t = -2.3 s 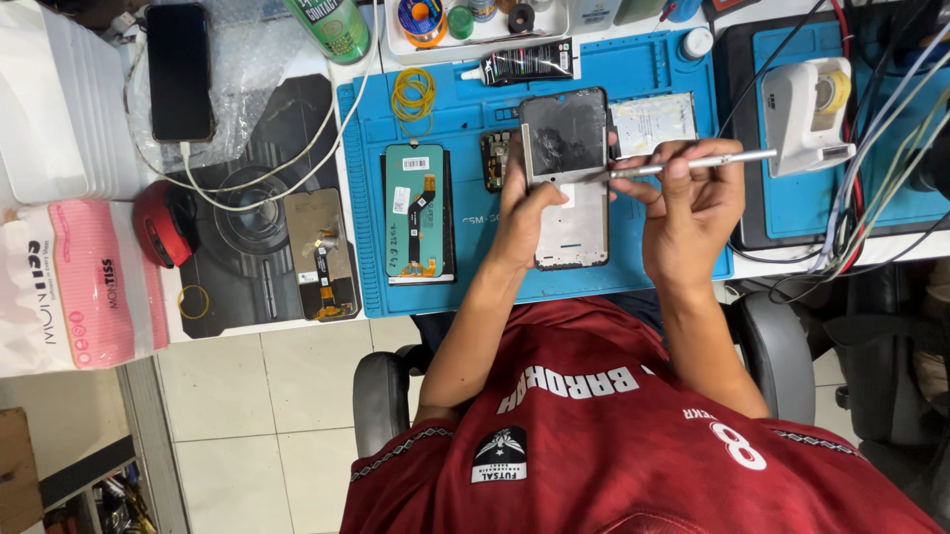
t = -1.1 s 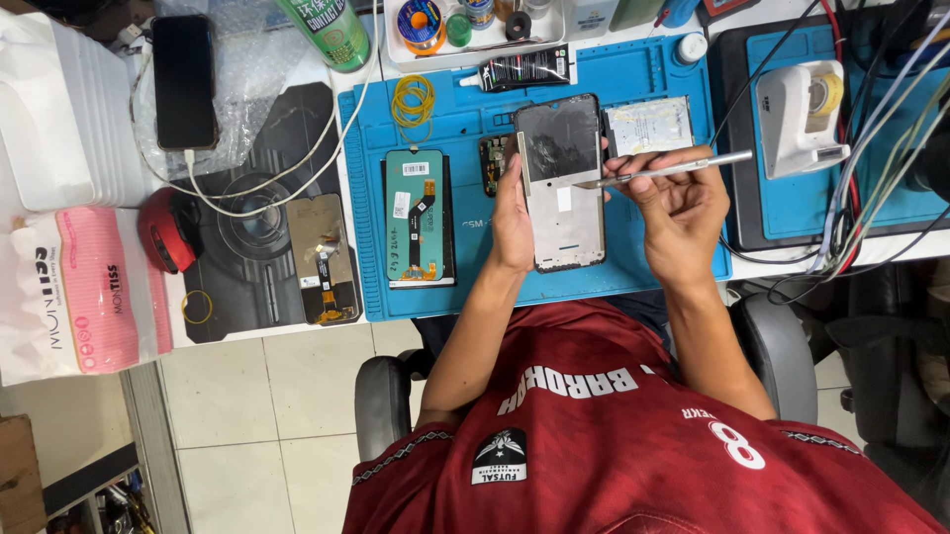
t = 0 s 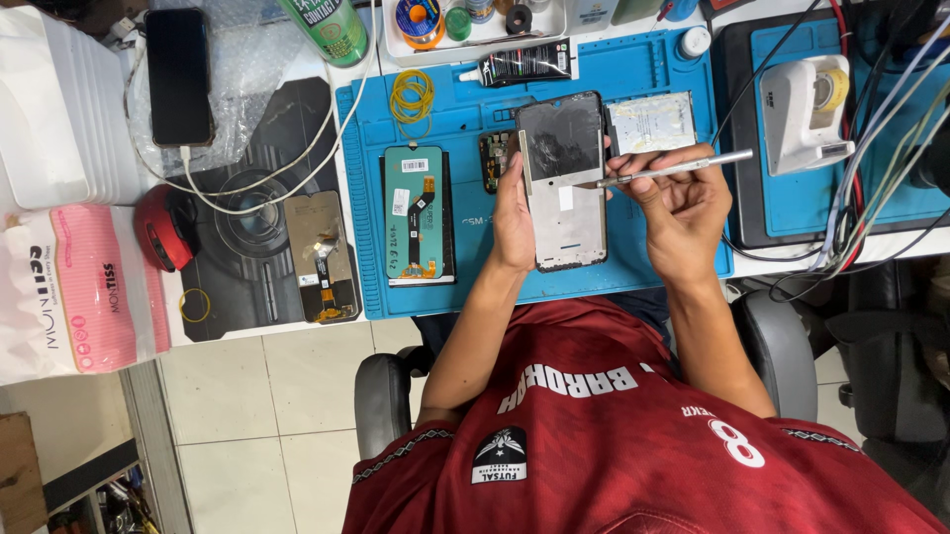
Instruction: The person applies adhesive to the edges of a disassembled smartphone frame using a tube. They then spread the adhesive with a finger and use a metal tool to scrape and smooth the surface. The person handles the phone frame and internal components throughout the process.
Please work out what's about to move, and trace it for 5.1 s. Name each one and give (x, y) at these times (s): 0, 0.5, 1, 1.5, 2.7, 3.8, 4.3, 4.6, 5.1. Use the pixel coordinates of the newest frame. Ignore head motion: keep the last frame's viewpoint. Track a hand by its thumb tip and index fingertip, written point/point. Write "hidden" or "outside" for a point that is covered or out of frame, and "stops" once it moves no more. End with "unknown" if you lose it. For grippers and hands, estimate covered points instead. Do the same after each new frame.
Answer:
silver metal craft knife: (665, 171) (664, 170) (660, 174) (660, 178) (620, 194) (679, 159) (667, 158) (670, 163) (723, 96)
small white sticker: (566, 197) (564, 198) (563, 197) (565, 198) (571, 197) (644, 180) (638, 180) (653, 180) (685, 179)
left hand: (514, 153)/(581, 130) (513, 152)/(580, 129) (511, 153)/(578, 130) (514, 155)/(577, 130) (520, 161)/(566, 126) (560, 161)/(552, 117) (567, 161)/(571, 145) (589, 173)/(584, 135) (587, 165)/(585, 150)
right hand: (634, 178)/(656, 166) (633, 179)/(655, 165) (627, 183)/(650, 169) (627, 186)/(648, 172) (590, 213)/(599, 190) (645, 187)/(653, 184) (646, 185)/(660, 177) (646, 191)/(660, 181) (697, 111)/(689, 132)

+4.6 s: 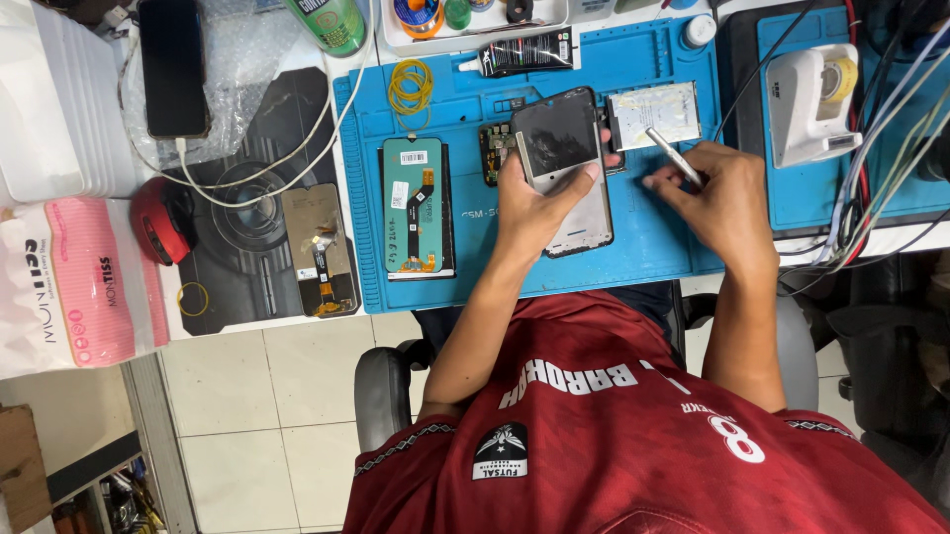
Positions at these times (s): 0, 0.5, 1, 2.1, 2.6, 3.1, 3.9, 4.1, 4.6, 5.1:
black and silver phone frame: (564, 171) (560, 178) (552, 174) (567, 173) (566, 170) (566, 175) (569, 193) (566, 191) (572, 193) (574, 196)
silver metal craft knife: (675, 157) (731, 88) hidden hidden hidden hidden hidden hidden hidden hidden
small white sticker: (659, 174) (690, 173) stops
left hand: (593, 167)/(588, 128) (591, 159)/(589, 143) (562, 145)/(569, 129) (509, 143)/(579, 113) (511, 145)/(584, 117) (513, 155)/(589, 130) (505, 166)/(586, 149) (502, 165)/(586, 150) (506, 160)/(597, 153) (499, 152)/(598, 151)
right hand: (651, 185)/(665, 176) (704, 103)/(695, 125) outside (695, 35)/(693, 50) (707, 3)/(713, 13) outside (655, 237)/(618, 127) (674, 253)/(636, 148) (706, 261)/(646, 157) (705, 237)/(647, 175)

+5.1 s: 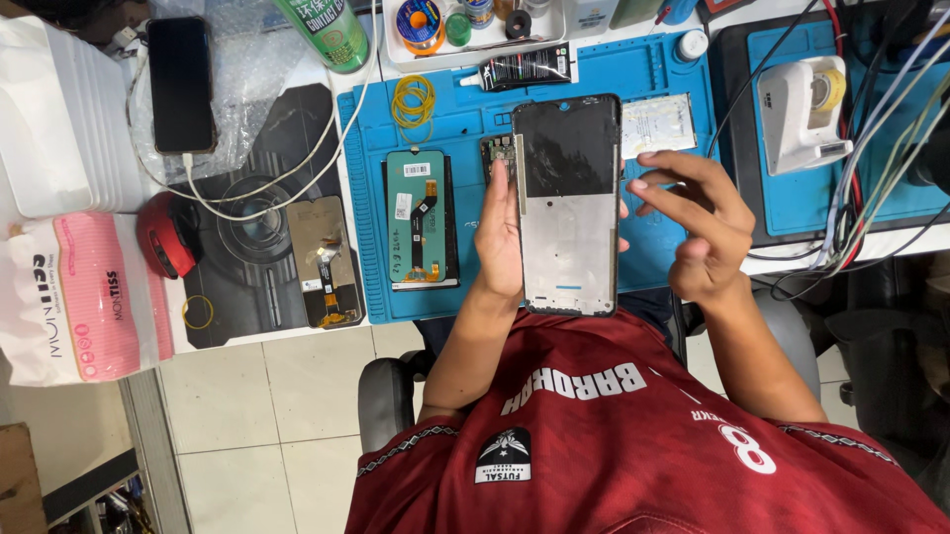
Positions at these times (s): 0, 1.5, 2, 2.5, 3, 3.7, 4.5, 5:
black and silver phone frame: (568, 205) (558, 159) (556, 164) (561, 171) (560, 229) (555, 243) stops
green-backed phone display with flex cable: (417, 217) (417, 217) (417, 217) (417, 217) (417, 217) (417, 217) (418, 222) (436, 177)
left hand: (494, 162)/(591, 161) (494, 157)/(460, 98) (509, 151)/(460, 96) (527, 159)/(479, 114) (522, 275)/(495, 194) (507, 255)/(446, 186) (447, 222)/(360, 173) (462, 206)/(375, 140)
right hand: (697, 244)/(639, 184) (585, 234)/(670, 130) (591, 231)/(682, 111) (598, 238)/(686, 97) (617, 268)/(608, 152) (613, 267)/(598, 166) (656, 181)/(681, 191) (671, 183)/(688, 159)

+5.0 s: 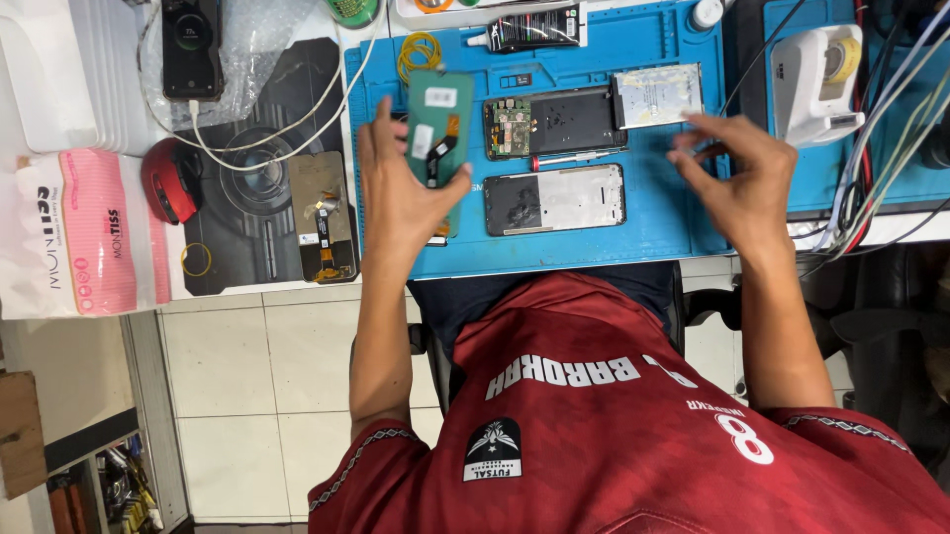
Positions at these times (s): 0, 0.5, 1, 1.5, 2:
black and silver phone frame: (554, 200) (554, 200) (554, 200) (554, 200) (526, 184)
green-backed phone display with flex cable: (438, 129) (556, 109) (675, 100) (683, 130) (688, 141)
left hand: (465, 173)/(381, 99) (581, 157)/(538, 47) (652, 211)/(621, 45) (506, 255)/(476, 141) (518, 209)/(487, 109)
right hand: (678, 157)/(696, 133) (638, 170)/(645, 133) (634, 222)/(633, 128) (662, 209)/(666, 119) (671, 219)/(675, 132)

